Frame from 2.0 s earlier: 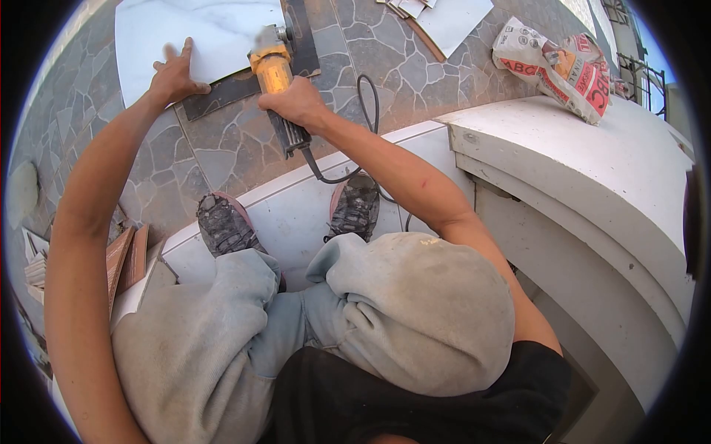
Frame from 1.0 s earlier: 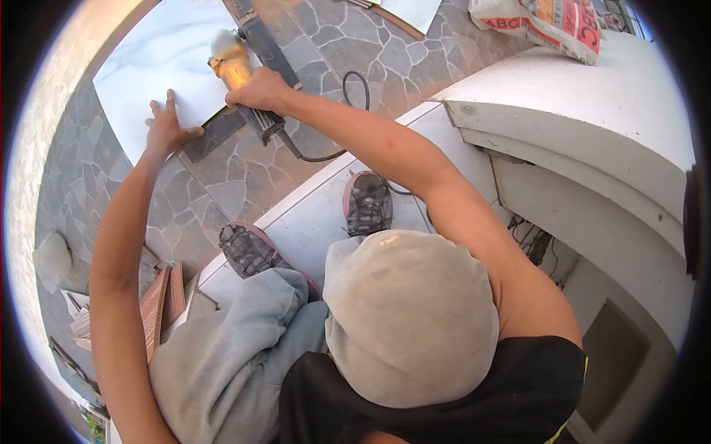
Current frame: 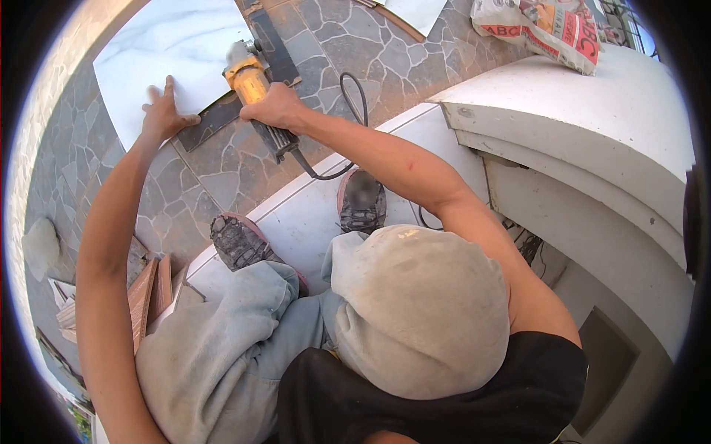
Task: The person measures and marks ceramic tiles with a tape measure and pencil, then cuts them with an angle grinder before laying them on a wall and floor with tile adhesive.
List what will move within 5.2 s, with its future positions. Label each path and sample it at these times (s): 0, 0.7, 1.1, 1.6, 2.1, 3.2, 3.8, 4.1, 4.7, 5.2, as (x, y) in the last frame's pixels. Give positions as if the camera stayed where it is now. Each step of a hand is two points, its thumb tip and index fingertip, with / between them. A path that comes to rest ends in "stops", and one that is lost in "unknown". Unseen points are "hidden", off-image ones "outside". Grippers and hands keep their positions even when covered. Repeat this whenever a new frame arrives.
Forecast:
yellow angle grinder: (253, 90) (253, 94) (253, 96) (277, 89) (320, 43) (218, 19) (218, 29) (228, 46) (246, 81) (254, 97)
right hand: (244, 118)/(266, 108) (247, 120)/(266, 115) (248, 122)/(267, 117) (269, 112)/(284, 104) (296, 49)/(300, 53) (207, 47)/(233, 38) (209, 57)/(234, 49) (219, 75)/(242, 67) (236, 109)/(258, 99) (244, 125)/(265, 114)

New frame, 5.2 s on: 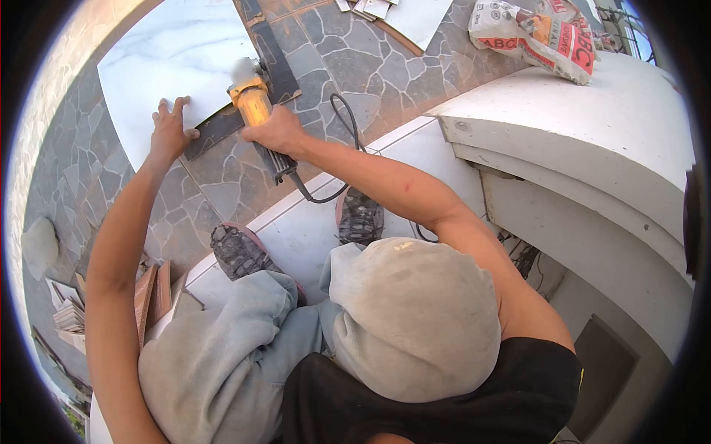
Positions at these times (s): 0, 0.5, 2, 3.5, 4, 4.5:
yellow angle grinder: (257, 111) (334, 55) (440, 45) hidden hidden hidden
cut white marble tile: (172, 69) (187, 57) (155, 36) outside (545, 417) (523, 414)
left hand: (191, 133)/(186, 99) (176, 133)/(162, 114) (92, 82)/(109, 90) (529, 443)/(534, 435) (546, 402)/(547, 397) (527, 402)/(530, 398)
right hand: (247, 137)/(267, 127) (300, 74)/(321, 73) (267, 88)/(260, 68) outside outside outside

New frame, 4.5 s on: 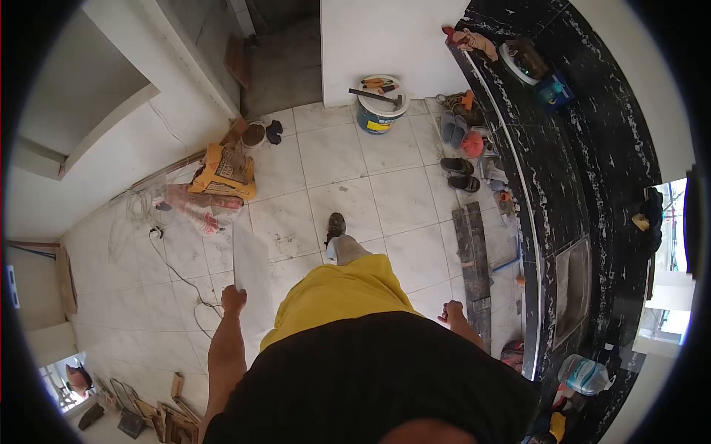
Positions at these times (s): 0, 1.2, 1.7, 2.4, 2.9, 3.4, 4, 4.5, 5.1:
cut white marble tile: (249, 272) (238, 59) (258, 9) outside outside outside outside stops
left hand: (242, 290)/(235, 290) (227, 68)/(225, 73) (248, 14)/(243, 17) outside outside outside outside outside outside
right hand: (448, 304)/(442, 304) (300, 34)/(299, 37) outside/(310, 2) outside outside outside (397, 1)/(398, 3) outside/(401, 1) outside

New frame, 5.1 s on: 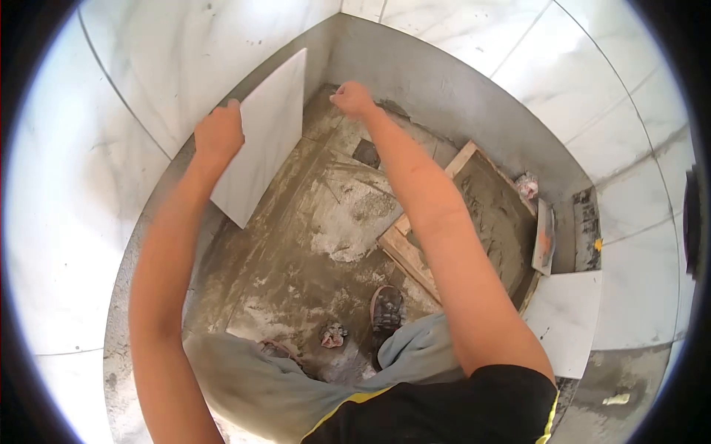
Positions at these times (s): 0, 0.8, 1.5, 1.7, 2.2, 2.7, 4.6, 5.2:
cut white marble tile: (264, 135) (247, 136) (242, 138) (245, 139) (243, 134) (246, 136) (241, 136) (246, 130)
left hand: (239, 127)/(232, 114) (190, 169)/(190, 170) (188, 166)/(185, 162) (188, 167)/(186, 164) (188, 165)/(186, 159) (191, 163)/(189, 157) (186, 166)/(182, 176) (186, 164)/(184, 177)
right hand: (332, 100)/(342, 104) (284, 71)/(287, 68) (283, 68)/(286, 62) (283, 68)/(286, 63) (285, 66)/(288, 58) (287, 65)/(289, 58) (281, 65)/(281, 61) (280, 67)/(283, 60)

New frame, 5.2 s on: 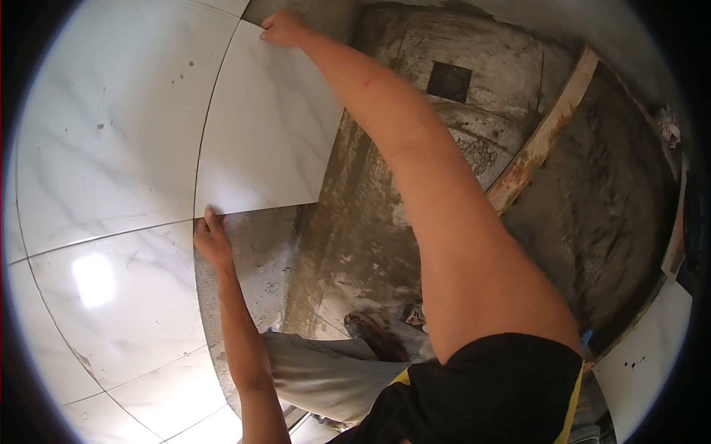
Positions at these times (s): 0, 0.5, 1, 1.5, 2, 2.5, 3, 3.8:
left hand: (208, 210)/(219, 213) (228, 205)/(232, 210) (231, 205)/(235, 211) (235, 208)/(241, 217) (262, 224)/(260, 235) (331, 214)/(336, 199) (352, 234)/(363, 223) (428, 169)/(439, 158)
right hand: (261, 41)/(263, 28) (263, 39)/(271, 32) (270, 40)/(272, 35) (269, 44)/(271, 34) (298, 16)/(302, 18) unknown

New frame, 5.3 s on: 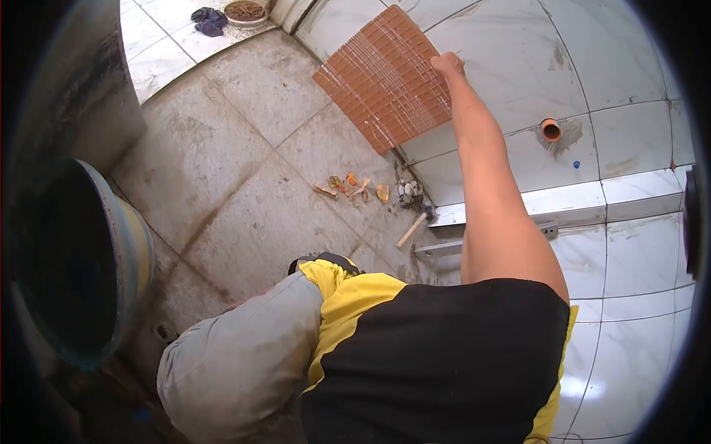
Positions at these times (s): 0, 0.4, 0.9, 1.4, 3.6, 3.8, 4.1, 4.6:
full white marble tile with terracotta back: (387, 80) (380, 81) (368, 119) hidden outside stops
right hand: (436, 60)/(442, 59) (398, 71)/(410, 64) (414, 57)/(422, 56) unknown

